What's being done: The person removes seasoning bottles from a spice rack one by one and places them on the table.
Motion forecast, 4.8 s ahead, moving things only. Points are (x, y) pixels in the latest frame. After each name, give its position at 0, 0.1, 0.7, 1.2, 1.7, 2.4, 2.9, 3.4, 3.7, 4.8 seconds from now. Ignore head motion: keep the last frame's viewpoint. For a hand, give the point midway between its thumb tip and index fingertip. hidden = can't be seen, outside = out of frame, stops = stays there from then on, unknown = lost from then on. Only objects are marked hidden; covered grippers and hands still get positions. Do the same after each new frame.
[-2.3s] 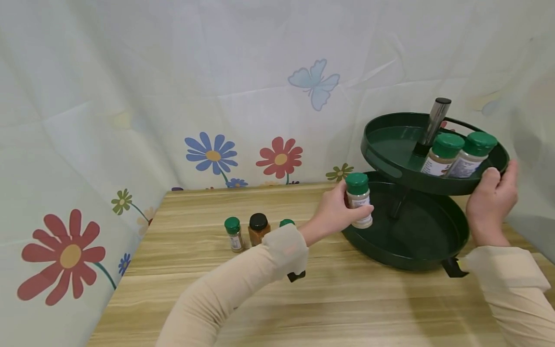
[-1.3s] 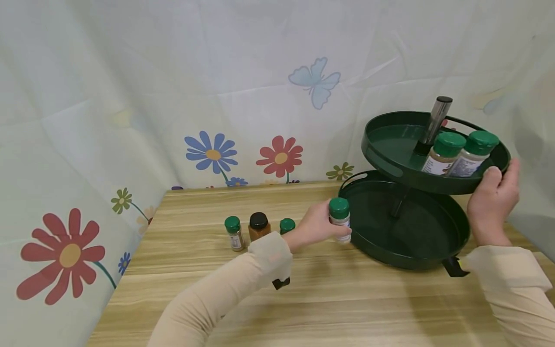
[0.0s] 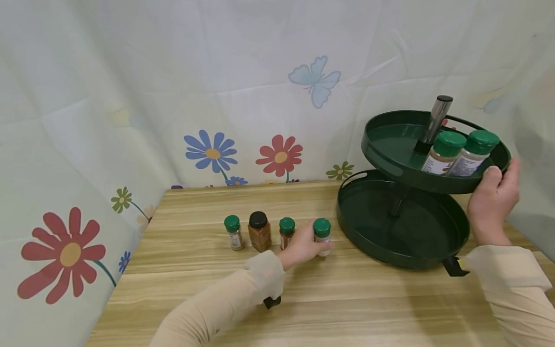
left hand: (333, 233) (332, 231) (323, 233) (320, 232) (318, 232) (315, 233) (314, 236) (312, 236) (312, 234) (311, 227)

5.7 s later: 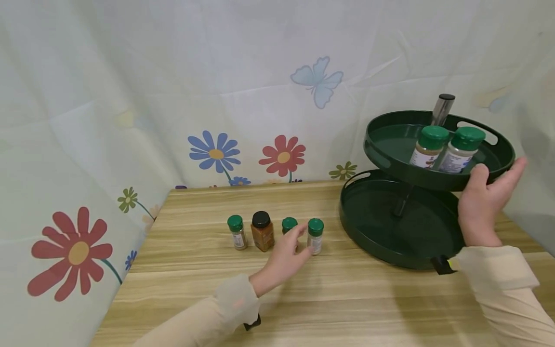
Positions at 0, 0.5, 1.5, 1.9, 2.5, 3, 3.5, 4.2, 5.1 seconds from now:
left hand: (313, 232) (313, 227) (345, 200) (364, 186) (378, 172) (390, 160) (403, 151) (419, 151) (425, 154)
right hand: (501, 162) (515, 158) (498, 155) (502, 156) (506, 157) (510, 160) stops

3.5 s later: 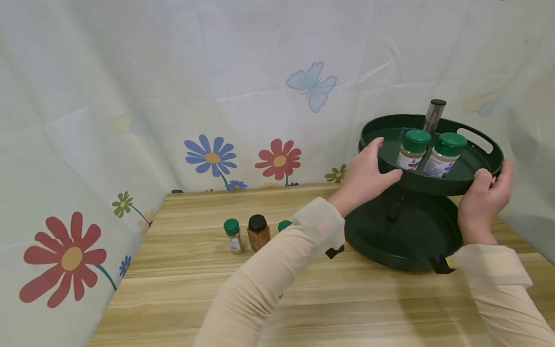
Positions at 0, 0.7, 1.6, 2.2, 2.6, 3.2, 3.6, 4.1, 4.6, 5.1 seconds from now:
green-capped seasoning bottle with red-marked label: (413, 151) (413, 151) (411, 151) (406, 144) (399, 139) (383, 154) (377, 168) (363, 184) (350, 201) (336, 215)
left hand: (393, 154) (408, 154) (414, 158) (412, 149) (408, 144) (394, 157) (387, 170) (372, 186) (361, 205) (346, 220)

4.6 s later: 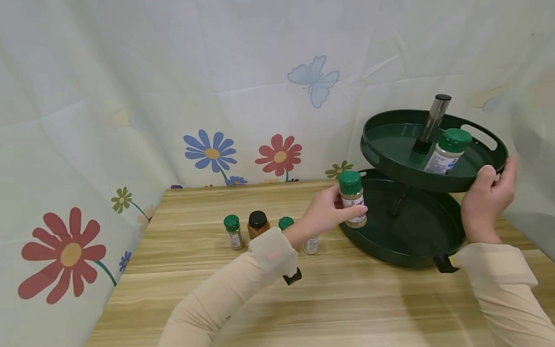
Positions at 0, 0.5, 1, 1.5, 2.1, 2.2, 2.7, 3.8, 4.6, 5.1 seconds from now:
green-capped seasoning bottle with red-marked label: (352, 199) (338, 213) (318, 225) (299, 239) (275, 248) (271, 249) (253, 249) (241, 250) (244, 249) (244, 257)
left hand: (362, 202) (348, 217) (329, 231) (311, 242) (289, 251) (284, 252) (266, 248) (254, 252) (249, 242) (252, 232)

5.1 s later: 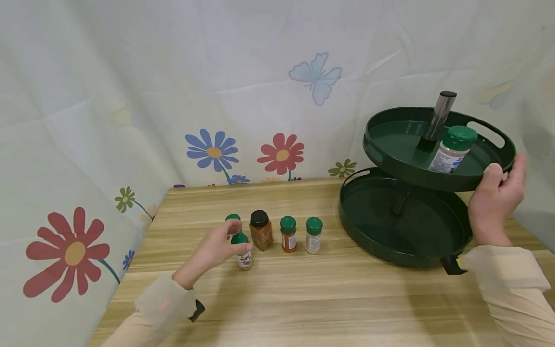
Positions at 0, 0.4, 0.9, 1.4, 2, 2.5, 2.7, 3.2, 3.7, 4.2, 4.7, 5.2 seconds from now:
left hand: (253, 232) (259, 222) (279, 216) (287, 217) (283, 219) (289, 220) (295, 221) (310, 218) (331, 210) (349, 201) (361, 188) (377, 172)
right hand: (507, 161) (505, 162) (502, 162) (500, 162) (508, 155) (504, 149) (509, 149) (504, 164) (512, 156) stops

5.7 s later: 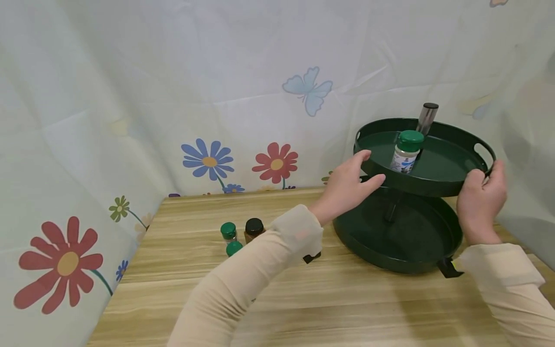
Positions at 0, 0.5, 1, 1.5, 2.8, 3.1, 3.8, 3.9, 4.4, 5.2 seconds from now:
green-capped seasoning bottle with blue-marked label: (406, 152) (406, 152) (408, 152) (408, 151) (404, 145) (401, 138) (388, 140) (386, 145) (370, 163) (336, 191)
left hand: (379, 164) (393, 157) (406, 155) (410, 155) (405, 145) (403, 137) (394, 141) (392, 145) (380, 164) (349, 191)

